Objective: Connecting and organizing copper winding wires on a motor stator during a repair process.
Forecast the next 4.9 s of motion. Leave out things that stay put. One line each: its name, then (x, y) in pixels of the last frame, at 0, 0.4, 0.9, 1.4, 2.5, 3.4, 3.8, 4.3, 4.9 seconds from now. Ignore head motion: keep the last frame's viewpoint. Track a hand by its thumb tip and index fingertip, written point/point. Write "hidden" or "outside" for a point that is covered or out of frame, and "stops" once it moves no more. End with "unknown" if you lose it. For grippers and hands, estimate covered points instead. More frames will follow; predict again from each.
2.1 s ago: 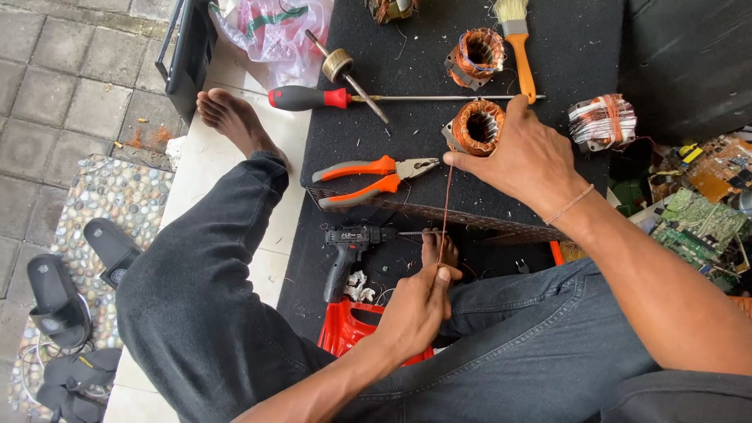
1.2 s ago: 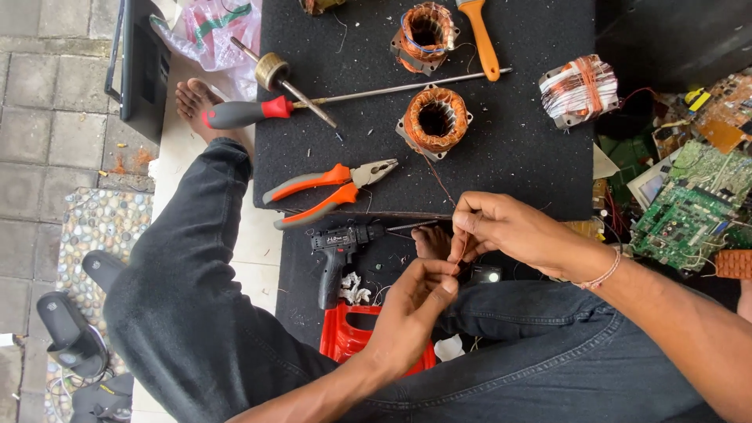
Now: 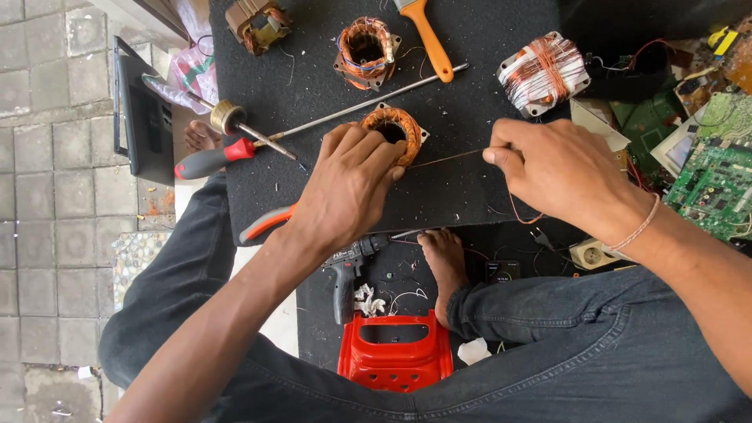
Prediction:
motor stator with orange copper windings and lead wires: (391, 136) (395, 148) (406, 145) (417, 142) (413, 169) (403, 167) (401, 165) stops
left hand: (400, 164)/(402, 157) (398, 178)/(402, 169) (426, 132)/(414, 109) (434, 131)/(423, 136) (435, 136)/(433, 144) (354, 105)/(372, 112) (347, 114)/(359, 119) (350, 167)/(345, 166) (373, 207)/(379, 204)
right hand: (493, 153)/(507, 166) (472, 113)/(489, 122) (448, 87)/(461, 81) (465, 86)/(460, 89) outside (404, 209)/(394, 123) (404, 205)/(387, 128) (411, 197)/(387, 124) (416, 196)/(386, 124)

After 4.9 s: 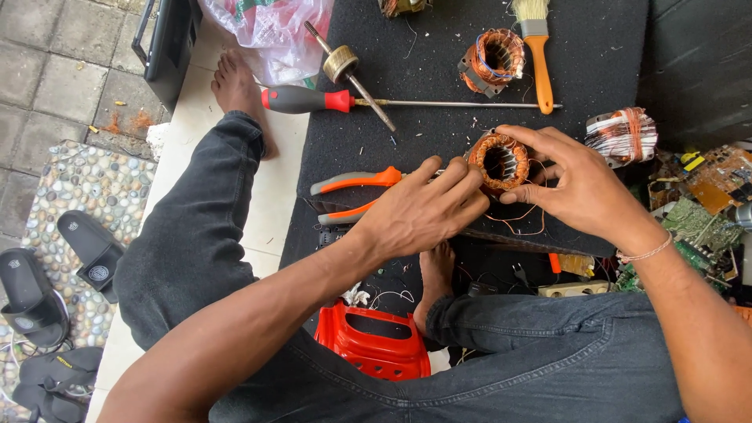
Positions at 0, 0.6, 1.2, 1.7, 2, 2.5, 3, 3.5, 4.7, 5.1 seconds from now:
motor stator with orange copper windings and lead wires: (498, 163) (502, 164) (502, 164) (501, 163) (501, 166) (500, 164) (500, 165) (498, 165) (486, 173) (489, 179)
left hand: (465, 197)/(470, 196) (476, 204)/(485, 198) (494, 203)/(476, 208) (495, 200)/(499, 191) (495, 205)/(494, 203) (490, 207)/(496, 201) (507, 205)/(496, 198) (515, 203)/(510, 183) (487, 203)/(480, 194) (487, 206)/(476, 204)
right hand: (503, 200)/(496, 127) (504, 243)/(497, 202) (547, 225)/(530, 228) (558, 219)/(548, 216) (584, 202)/(582, 195) (627, 195)/(625, 185) (596, 203)/(576, 204) (569, 205)/(555, 208) (558, 197)/(544, 197) (556, 185)/(542, 186)

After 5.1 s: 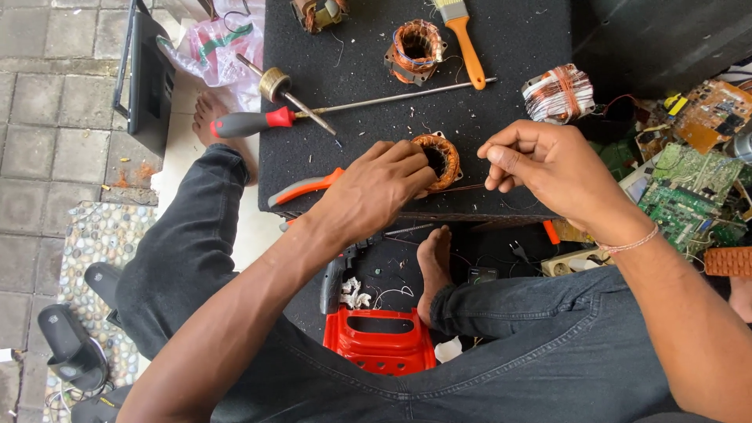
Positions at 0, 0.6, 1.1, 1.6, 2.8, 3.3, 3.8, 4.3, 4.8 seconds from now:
left hand: (430, 188)/(422, 188) (434, 193)/(430, 182) (434, 188)/(424, 183) (434, 188)/(423, 185) (447, 187)/(442, 180) (422, 213)/(426, 202) (403, 213)/(406, 209) (410, 224)/(414, 220) (414, 225)/(414, 226)
right hand: (489, 155)/(478, 158) (478, 134)/(468, 140) (480, 136)/(470, 142) (479, 135)/(469, 141) (483, 132)/(475, 136) (477, 163)/(466, 168) (466, 164)/(459, 156) (443, 169)/(445, 145) (440, 187)/(433, 182)

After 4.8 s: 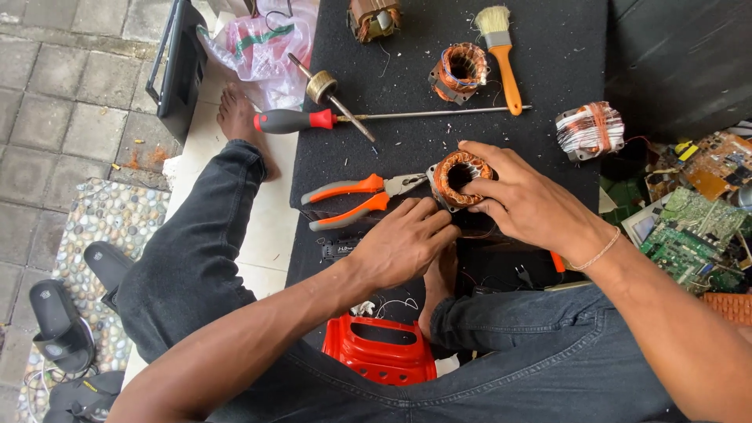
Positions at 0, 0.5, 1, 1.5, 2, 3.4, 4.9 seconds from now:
left hand: (444, 237)/(443, 238) (443, 232)/(444, 234) (452, 230)/(451, 230) (455, 234)/(460, 229) (463, 230)/(480, 221) (438, 207)/(440, 197) (498, 191)/(480, 195)
right hand: (474, 204)/(467, 198) (474, 205)/(467, 188) (512, 191)/(511, 193) (505, 215)/(495, 214) (529, 207)/(522, 205) (497, 205)/(493, 196) (495, 203)/(488, 197)

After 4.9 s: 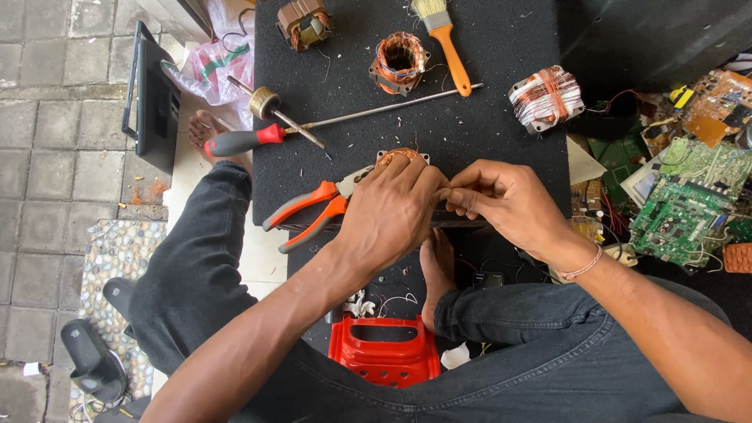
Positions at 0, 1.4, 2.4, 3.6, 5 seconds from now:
left hand: (443, 184)/(430, 191) (429, 210)/(425, 208) (436, 208)/(427, 212) (419, 217)/(420, 212) (415, 204)/(404, 183)
right hand: (451, 196)/(444, 190) (465, 191)/(458, 204) (464, 190)/(462, 206) (465, 191)/(460, 187) (446, 204)/(439, 201)

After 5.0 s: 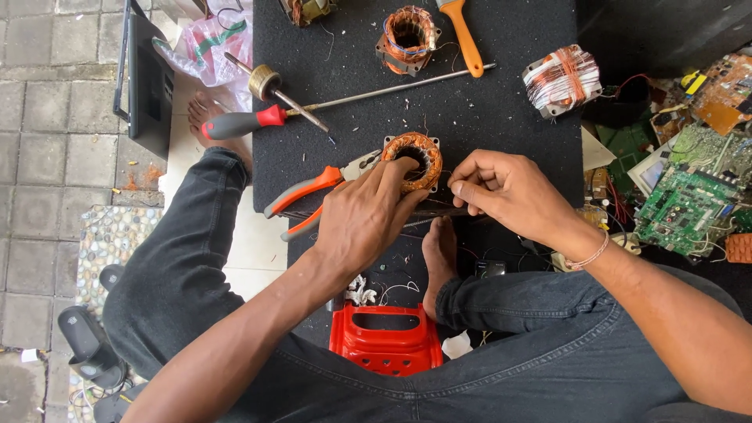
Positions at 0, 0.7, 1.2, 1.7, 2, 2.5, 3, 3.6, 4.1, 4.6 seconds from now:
left hand: (423, 190)/(412, 167) (408, 201)/(413, 195) (420, 197)/(410, 189) (421, 195)/(411, 177) (410, 191)/(413, 185) (409, 186)/(412, 185) (416, 193)/(412, 187) stops
right hand: (455, 190)/(448, 187) (456, 197)/(448, 197) (455, 195)/(447, 194) (459, 185)/(451, 186) (457, 181)/(449, 179) (456, 184)/(448, 182) (455, 182)/(448, 180) (458, 183)/(448, 183) (457, 173)/(450, 175) (460, 170)/(454, 176)

